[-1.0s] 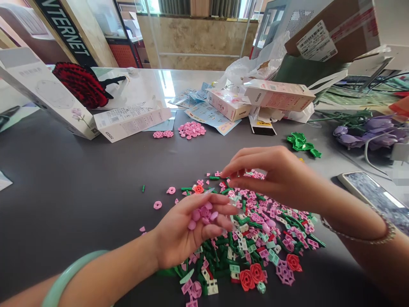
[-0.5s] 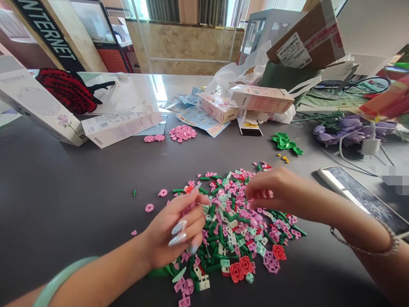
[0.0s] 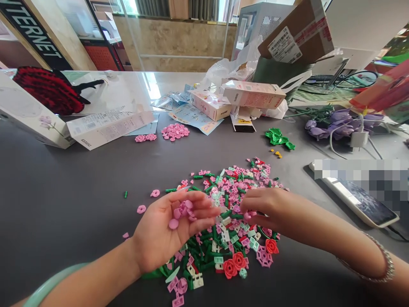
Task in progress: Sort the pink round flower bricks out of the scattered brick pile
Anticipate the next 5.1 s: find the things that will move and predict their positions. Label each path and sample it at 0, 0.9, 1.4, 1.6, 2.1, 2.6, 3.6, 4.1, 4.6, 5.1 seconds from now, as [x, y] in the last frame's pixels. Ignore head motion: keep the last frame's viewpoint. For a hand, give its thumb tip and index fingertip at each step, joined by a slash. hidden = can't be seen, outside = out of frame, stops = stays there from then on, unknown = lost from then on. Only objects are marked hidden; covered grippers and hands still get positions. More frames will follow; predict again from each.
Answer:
bunch of pink round flower bricks: [183, 213] [185, 212] [196, 230] [192, 228] [182, 224] [199, 248] [191, 239] stops
left hand: [191, 195]/[203, 197] [197, 192]/[215, 195] [203, 209]/[227, 215] [204, 210]/[227, 220] [201, 207]/[212, 216] [218, 223]/[236, 254] [211, 218]/[219, 240] [207, 223]/[217, 232] [208, 219]/[218, 241] [210, 219]/[228, 234]
right hand: [248, 216]/[252, 222] [250, 193]/[244, 202] [230, 235]/[217, 238] [237, 213]/[230, 218] [233, 205]/[230, 208] [242, 235]/[227, 239] [244, 186]/[244, 193] [246, 182]/[247, 188] [247, 195]/[248, 204] [245, 202]/[243, 209]

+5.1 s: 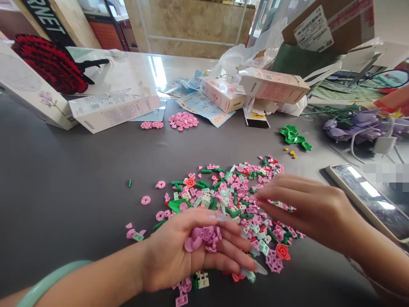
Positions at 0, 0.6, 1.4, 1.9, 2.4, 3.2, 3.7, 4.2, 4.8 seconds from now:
bunch of pink round flower bricks: [203, 239] [210, 246] [196, 242] [204, 238] [207, 238] [201, 241] [198, 239] [205, 240] [209, 251]
left hand: [224, 220]/[245, 239] [230, 225]/[248, 246] [225, 220]/[201, 250] [219, 214]/[225, 234] [224, 217]/[239, 227] [224, 212]/[211, 250] [219, 210]/[223, 243] [222, 214]/[241, 237] [227, 222]/[261, 251]
right hand: [264, 204]/[259, 211] [255, 250]/[236, 239] [251, 181]/[250, 186] [253, 181]/[254, 187] [235, 239]/[225, 234] [229, 186]/[223, 186] [239, 185]/[234, 188] [242, 186]/[237, 189] [248, 207]/[245, 215]

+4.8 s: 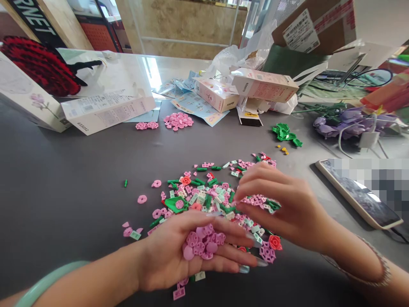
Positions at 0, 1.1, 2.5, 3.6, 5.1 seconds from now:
bunch of pink round flower bricks: [203, 242] [195, 252] [201, 271] [201, 280] [196, 250]
large green leaf piece: [175, 205] [175, 205] [170, 205] [193, 201] [202, 197]
left hand: [220, 215]/[251, 240] [231, 228]/[230, 259] [229, 247]/[225, 291] [230, 257]/[224, 306] [223, 220]/[233, 239]
right hand: [239, 200]/[236, 207] [197, 194]/[204, 201] [187, 207]/[190, 219] [210, 202]/[214, 220] [212, 267]/[205, 265]

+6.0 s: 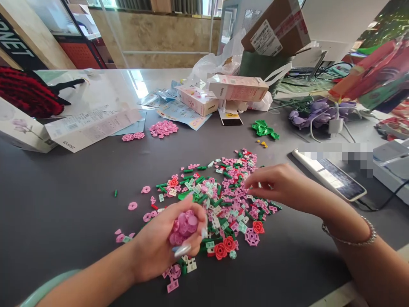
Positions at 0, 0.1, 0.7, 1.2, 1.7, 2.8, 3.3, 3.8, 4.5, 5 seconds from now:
bunch of pink round flower bricks: [184, 228] [184, 225] [176, 199] [163, 197] [158, 195] [152, 198] [155, 214] [172, 236] [148, 202] [143, 194]
left hand: [201, 199]/[202, 223] [200, 198]/[196, 225] [182, 179]/[180, 203] [159, 182]/[162, 198] [157, 181]/[159, 196] [158, 179]/[158, 194] [168, 189]/[173, 203] [187, 208]/[193, 238] [160, 181]/[159, 195] [151, 176]/[151, 185]
right hand: [248, 190]/[247, 196] [248, 194]/[248, 200] [242, 215]/[228, 215] [238, 201]/[235, 203] [232, 207]/[221, 206] [215, 184]/[216, 193] [204, 181]/[208, 187] [190, 218]/[196, 227] [199, 213]/[191, 218] [204, 195]/[200, 197]

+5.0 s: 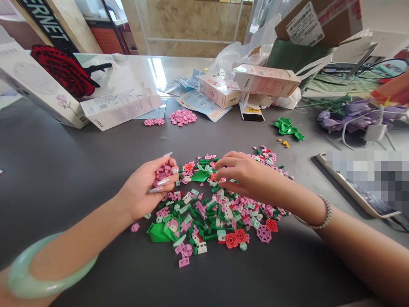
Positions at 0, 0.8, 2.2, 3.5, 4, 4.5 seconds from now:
bunch of pink round flower bricks: [164, 174] [160, 172] [156, 169] [154, 167] [154, 168] [151, 165]
left hand: [171, 160]/[173, 166] [165, 157]/[165, 162] [161, 154]/[161, 160] [158, 153]/[157, 155] [160, 156]/[157, 154] [155, 158]/[158, 146]
right hand: [219, 184]/[215, 186] [226, 188]/[223, 190] [214, 262]/[190, 258] [216, 269]/[194, 262] [289, 173]/[275, 172] [297, 189]/[281, 189]

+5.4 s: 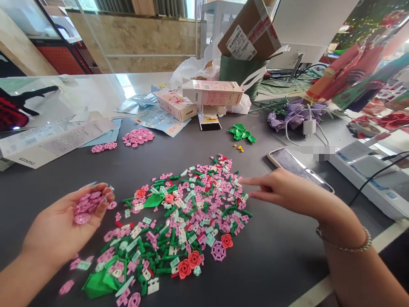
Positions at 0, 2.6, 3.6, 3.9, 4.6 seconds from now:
bunch of pink round flower bricks: hidden [155, 305] hidden hidden outside
right hand: [250, 192]/[238, 185] [199, 233]/[195, 201] [223, 199]/[208, 206] [220, 201]/[208, 207] [221, 204]/[209, 210]

